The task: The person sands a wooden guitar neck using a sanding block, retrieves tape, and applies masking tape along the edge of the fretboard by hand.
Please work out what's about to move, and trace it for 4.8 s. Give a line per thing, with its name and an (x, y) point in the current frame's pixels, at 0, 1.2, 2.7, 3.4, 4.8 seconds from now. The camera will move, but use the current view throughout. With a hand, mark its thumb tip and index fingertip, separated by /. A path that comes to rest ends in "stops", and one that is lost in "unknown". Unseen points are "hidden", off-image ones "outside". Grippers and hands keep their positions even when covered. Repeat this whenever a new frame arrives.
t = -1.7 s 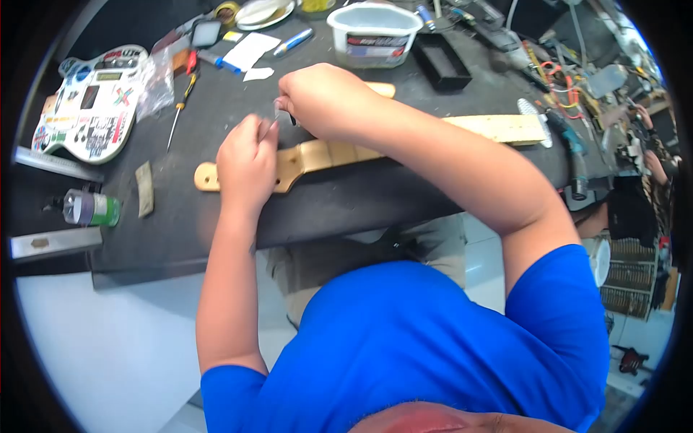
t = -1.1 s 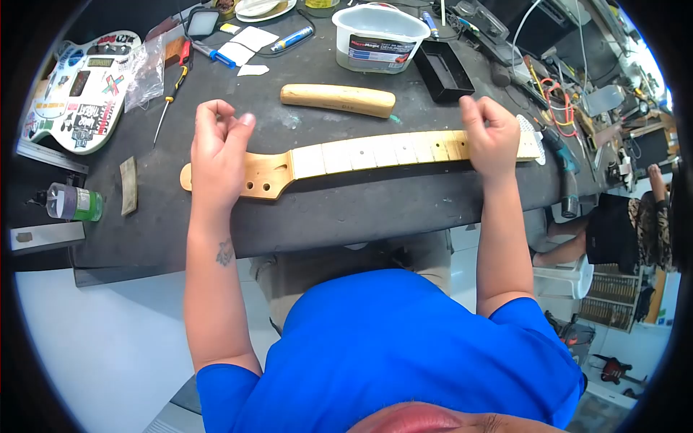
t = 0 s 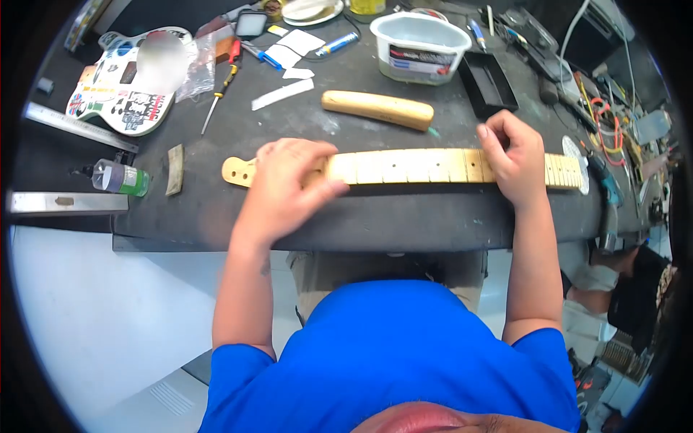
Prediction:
wooden guitar neck: (401, 167) (401, 167) (437, 154) (421, 155) (385, 154)
sanding pad with brown backing: (174, 170) (289, 161) (574, 145) (523, 141) (350, 172)
left hand: (333, 177)/(331, 152) (263, 190)/(282, 173) (310, 196)/(276, 180) (308, 192)/(276, 178) (303, 190)/(279, 176)
right hand: (480, 129)/(490, 137) (355, 231)/(354, 177) (570, 160)/(575, 145) (522, 157)/(526, 141) (366, 182)/(356, 167)

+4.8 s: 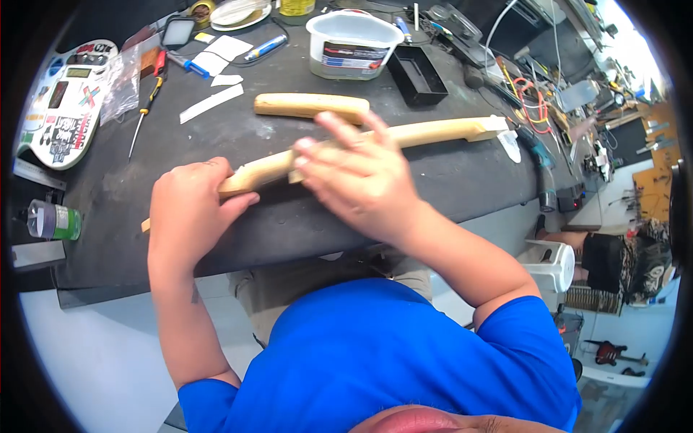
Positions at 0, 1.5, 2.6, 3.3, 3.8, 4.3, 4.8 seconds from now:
wooden guitar neck: (325, 152) (388, 126) (339, 140) (358, 143) (353, 144) (335, 144) (326, 152)
sanding pad with brown backing: (297, 173) (342, 155) (431, 142) (474, 116) (488, 113) (262, 146) (491, 120)
left hand: (247, 201)/(221, 189) (246, 186)/(221, 174) (247, 196)/(216, 181) (246, 200)/(217, 185) (246, 198)/(214, 184) (244, 196)/(217, 182) (249, 199)/(223, 187)
right hand: (314, 181)/(304, 167) (367, 163)/(357, 145) (447, 118)/(427, 121) (482, 135)/(474, 122) (493, 128)/(485, 116) (274, 194)/(259, 169) (502, 135)/(492, 121)

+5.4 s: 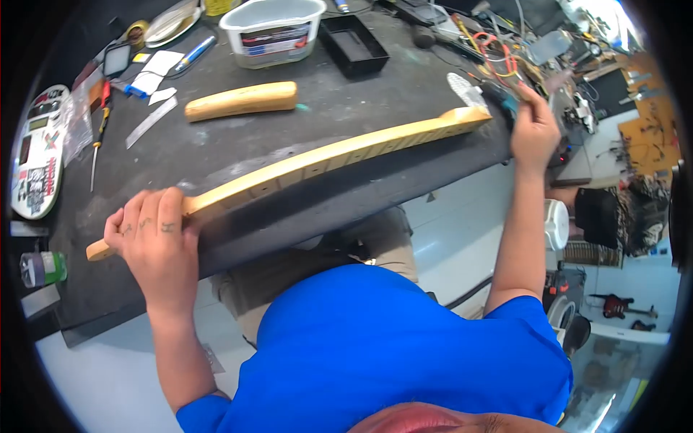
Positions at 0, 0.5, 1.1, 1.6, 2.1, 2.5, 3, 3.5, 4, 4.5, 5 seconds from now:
wooden guitar neck: (309, 166) (323, 170) (331, 170) (329, 172) (295, 183) (297, 183) (293, 175) (290, 178) (323, 173) (203, 210) (316, 173)
sanding pad with brown backing: (448, 99) (447, 119) (483, 119) (481, 116) (323, 165) (446, 130) (219, 199) (204, 197) (225, 204) (233, 207) (207, 189)
left hand: (191, 220)/(179, 193) (195, 223)/(186, 193) (197, 225)/(183, 192) (204, 222)/(184, 193) (194, 223)/(187, 194) (197, 225)/(188, 195) (185, 220)/(178, 190) (178, 214)/(123, 183) (175, 217)/(125, 181) (173, 217)/(125, 176) (172, 214)/(130, 164)
right hand: (524, 98)/(522, 88) (462, 137)/(455, 123) (486, 132)/(485, 118) (489, 132)/(483, 115) (341, 186)/(329, 169) (454, 147)/(437, 136) (222, 233)/(200, 219) (209, 240)/(185, 224) (223, 224)/(197, 223) (228, 220)/(198, 214) (220, 242)/(193, 230)

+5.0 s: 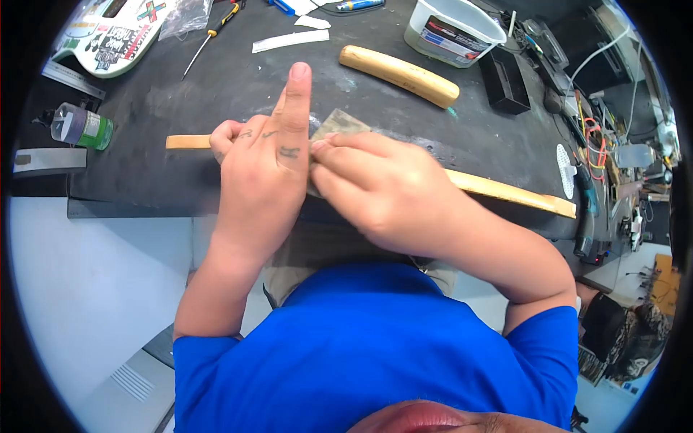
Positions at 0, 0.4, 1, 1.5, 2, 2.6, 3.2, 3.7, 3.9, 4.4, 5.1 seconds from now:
wooden guitar neck: (455, 179) (381, 167) (430, 174) (379, 152) (355, 142) stops
sanding pad with brown backing: (334, 135) (463, 181) (556, 117) (559, 127) stops
left hand: (299, 141)/(305, 64) (312, 160)/(305, 67) (298, 170)/(310, 130) (207, 169)/(215, 131) (235, 159)/(256, 84) (405, 148)/(454, 127) (459, 156)/(481, 132) (532, 254)/(513, 59) (329, 181)/(317, 73) (274, 162)/(193, 86) (265, 163)/(194, 97)
right hand: (349, 197)/(329, 171) (480, 213)/(471, 189) (605, 138)/(610, 130) (568, 173)/(568, 193) (557, 154)/(554, 166) (547, 158)/(548, 160) (559, 158)/(567, 159) (481, 260)/(545, 110) (553, 168)/(567, 150) (571, 177)/(567, 180) (558, 170)/(555, 174)

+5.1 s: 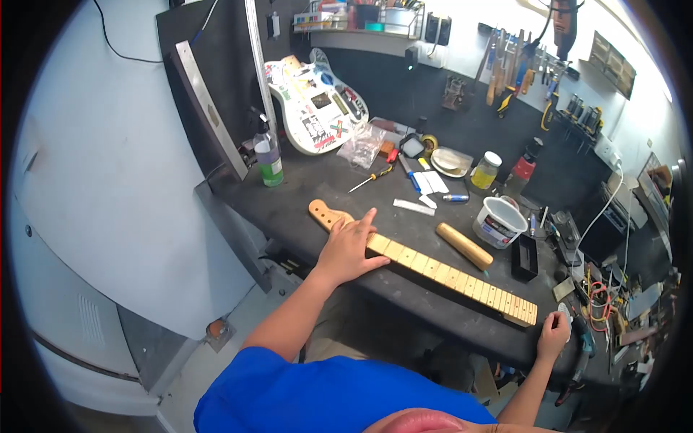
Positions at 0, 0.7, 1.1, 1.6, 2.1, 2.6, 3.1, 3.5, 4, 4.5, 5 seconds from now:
left hand: (387, 261)/(372, 210) (376, 255)/(375, 222) (373, 250)/(376, 218) (364, 245)/(372, 219) (375, 242)/(384, 223) (295, 311)/(293, 306) (311, 384)/(306, 384) (317, 341)/(319, 343) (298, 320)/(299, 322) (353, 301)/(353, 292) (377, 284)/(376, 275)
right hand: (552, 314)/(551, 318) (550, 313)/(551, 313) (549, 311)/(552, 311) (552, 312)/(554, 315) (524, 306)/(521, 308) (375, 300)/(375, 296) (373, 297)/(378, 295) (373, 296)/(378, 295) (376, 342)/(373, 334) (432, 297)/(439, 294) (423, 332)/(426, 329)

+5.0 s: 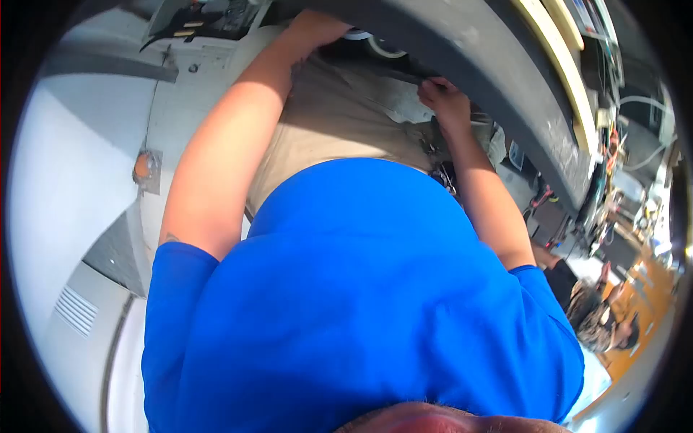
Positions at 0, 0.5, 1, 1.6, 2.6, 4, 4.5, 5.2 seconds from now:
thin white tape roll: hidden hidden hidden (431, 45) (598, 152) hidden (278, 131) (332, 32)
dark workbench drawer: (379, 56) (388, 66) (388, 62) (388, 62) hidden hidden hidden (365, 61)
left hand: (351, 9)/outside (348, 7)/outside (344, 15)/(346, 12) (345, 16)/(349, 13) (310, 46)/(305, 33) unknown
right hand: (423, 87)/(426, 82) (424, 101)/(428, 93) (407, 70)/(421, 53) (420, 52)/(434, 48) (602, 186)/(601, 164) (619, 114)/(619, 101) (420, 53)/(421, 44) (396, 104)/(387, 96)

